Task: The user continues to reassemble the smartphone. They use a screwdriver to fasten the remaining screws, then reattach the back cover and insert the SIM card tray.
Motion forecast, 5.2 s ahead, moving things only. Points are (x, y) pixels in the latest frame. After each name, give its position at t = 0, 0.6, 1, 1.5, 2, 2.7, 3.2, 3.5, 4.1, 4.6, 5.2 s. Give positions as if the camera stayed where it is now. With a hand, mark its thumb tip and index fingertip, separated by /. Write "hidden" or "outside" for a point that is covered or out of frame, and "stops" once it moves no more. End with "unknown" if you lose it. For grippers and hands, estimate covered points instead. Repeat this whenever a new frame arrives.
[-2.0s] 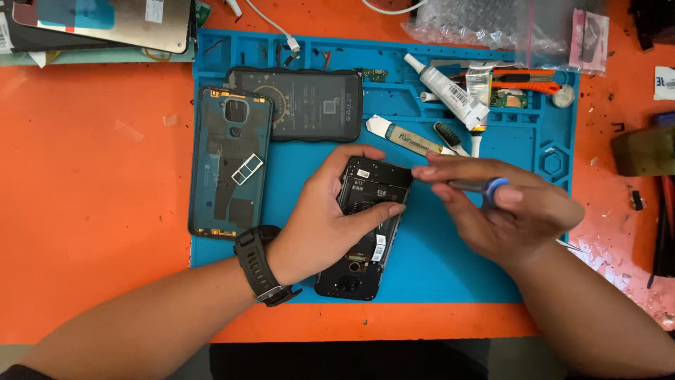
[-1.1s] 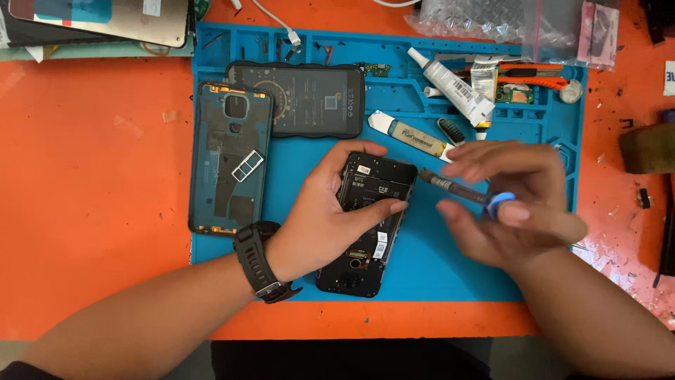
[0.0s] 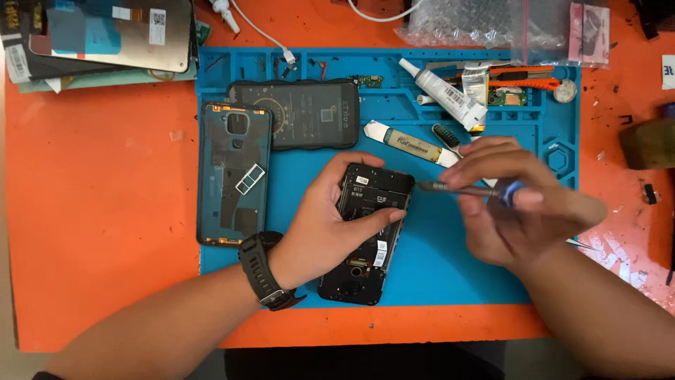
blue-capped precision screwdriver: (466, 190) (466, 191) (462, 191) (487, 181) (468, 165) (445, 149) (460, 177) (437, 186) (430, 197) (429, 196) (413, 195)
left hand: (399, 215)/(384, 167) (398, 215)/(383, 168) (398, 214)/(382, 168) (398, 212)/(394, 180) (402, 210)/(405, 200) (398, 212)/(382, 167) stops
right hand: (466, 191)/(523, 198) (465, 192)/(525, 203) (447, 193)/(516, 200) (466, 185)/(558, 180) (452, 173)/(528, 139) (438, 149)/(473, 102) (445, 186)/(522, 169) (419, 198)/(494, 185) (409, 203)/(485, 209) (409, 204)/(480, 203) (397, 204)/(451, 203)

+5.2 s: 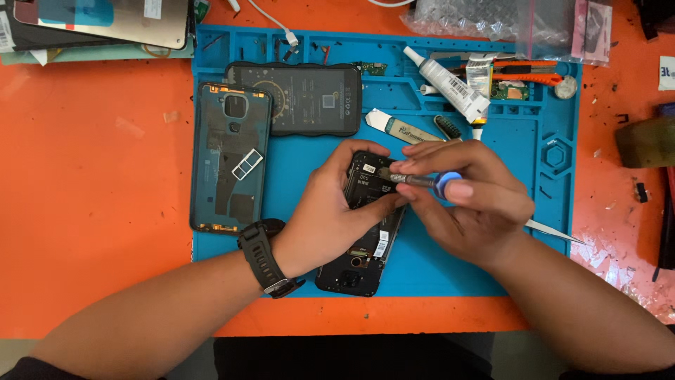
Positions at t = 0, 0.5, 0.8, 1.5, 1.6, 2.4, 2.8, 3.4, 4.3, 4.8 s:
blue-capped precision screwdriver: (418, 180) (417, 194) (428, 185) (426, 180) (427, 179) (421, 163) (471, 125) (414, 142) (438, 169) (434, 178)
small black speaker cover with white label: (382, 168) (385, 173) (385, 173) (385, 177) stops
left hand: (403, 198)/(387, 156) (400, 205)/(389, 162) (408, 205)/(395, 164) (409, 209)/(396, 168) (409, 206)/(396, 168) (407, 205)/(395, 168) (407, 207)/(395, 166) (408, 210)/(388, 153) stops
right hand: (400, 191)/(459, 189) (396, 201)/(458, 208) (438, 194)/(469, 189) (440, 182)/(469, 180) (419, 195)/(467, 177) (397, 183)/(458, 152) (437, 146)/(524, 89) (394, 168)/(440, 91) (409, 182)/(485, 166) (410, 189)/(482, 180)

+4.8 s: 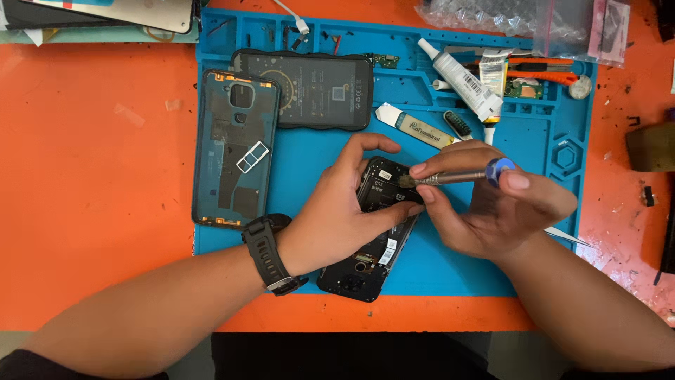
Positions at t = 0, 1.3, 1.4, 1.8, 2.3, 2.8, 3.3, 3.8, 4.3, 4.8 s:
blue-capped precision screwdriver: (451, 177) (444, 185) (452, 172) (483, 128) (464, 131) (476, 152) (450, 186) (442, 179) (456, 182) (456, 185)
left hand: (417, 210)/(400, 152) (419, 207)/(400, 157) (417, 207)/(401, 163) (419, 194)/(410, 179) (410, 181)/(411, 172) (416, 193)/(407, 159) (413, 195)/(404, 157) (415, 196)/(410, 160) stops
right hand: (423, 187)/(506, 182) (422, 204)/(487, 194) (436, 180)/(509, 171) (478, 129)/(549, 91) (453, 137)/(517, 93) (455, 159)/(545, 146) (431, 190)/(492, 202) (431, 192)/(485, 186) (458, 190)/(499, 195) (444, 193)/(503, 199)

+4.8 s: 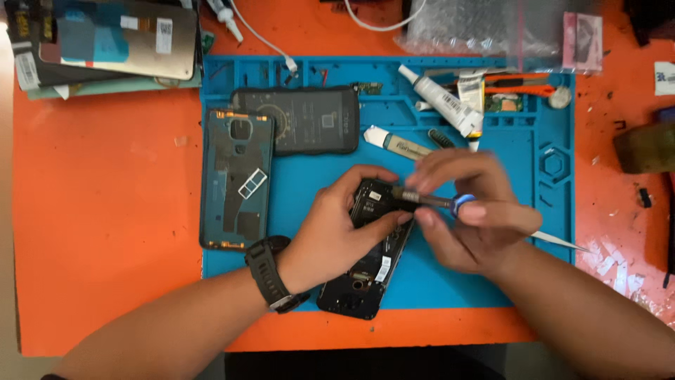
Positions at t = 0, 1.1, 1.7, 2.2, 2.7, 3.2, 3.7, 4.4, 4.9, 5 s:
blue-capped precision screwdriver: (430, 201) (440, 178) (455, 142) (426, 146) (423, 177) (422, 193) (413, 210) stops
left hand: (405, 214)/(396, 180) (409, 216)/(399, 182) (400, 204)/(396, 188) (402, 199)/(396, 195) (404, 206)/(394, 179) (400, 206)/(394, 181) (394, 207)/(394, 183) (402, 216)/(393, 185) (397, 208)/(396, 185) (399, 208)/(396, 183)
right hand: (423, 208)/(469, 212) (426, 186)/(486, 171) (442, 150)/(504, 102) (408, 163)/(453, 108) (405, 196)/(470, 166) (396, 206)/(454, 190) (397, 216)/(434, 222) (383, 230)/(432, 219) (395, 217)/(431, 220) (397, 219)/(434, 224)

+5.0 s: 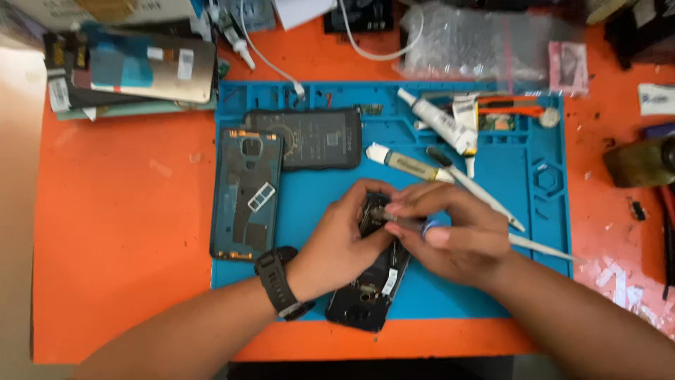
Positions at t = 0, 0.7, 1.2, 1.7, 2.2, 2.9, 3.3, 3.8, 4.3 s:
blue-capped precision screwdriver: (407, 222) (405, 224) (408, 214) (405, 220) (411, 214) (410, 210) (458, 158) (444, 154) (421, 161)
right hand: (396, 230)/(430, 232) (383, 241)/(423, 232) (411, 221)/(438, 222) (390, 240)/(432, 230) (408, 227)/(444, 216) (391, 224)/(432, 202) (439, 168)/(506, 126) (423, 164)/(475, 116) (411, 170)/(438, 112)

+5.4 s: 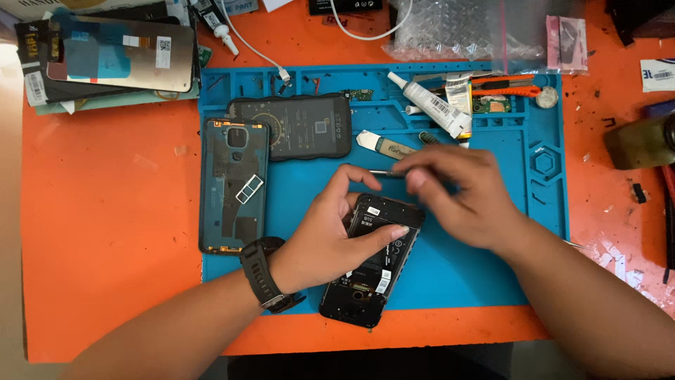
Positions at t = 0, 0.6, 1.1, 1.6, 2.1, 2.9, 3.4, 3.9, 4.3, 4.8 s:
blue-capped precision screwdriver: (399, 174) (375, 175) stops
opened black smartphone: (371, 260) (374, 228) (320, 177) (308, 169) (323, 176) (322, 181) (306, 176) (371, 162) (390, 184) (386, 196)
small black speaker cover with white label: (390, 212) (416, 185) (405, 201) (347, 236) (352, 243) (410, 132) (366, 249) (366, 249) hidden hidden
left hand: (400, 232)/(380, 191) (354, 194)/(363, 191) (366, 270)/(380, 190) (322, 185)/(349, 154) (348, 196)/(366, 170) (332, 197)/(369, 173) (343, 195)/(361, 153) (315, 190)/(345, 152) (325, 200)/(354, 183) (377, 199)/(400, 158)
right hand: (410, 173)/(396, 170) (415, 181)/(410, 178) (402, 200)/(410, 196) (372, 239)/(371, 208) (378, 247)/(376, 220) (437, 144)/(450, 144) (384, 266)/(384, 192) (462, 149)/(444, 133) (459, 155)/(458, 120) (434, 167)/(435, 146)

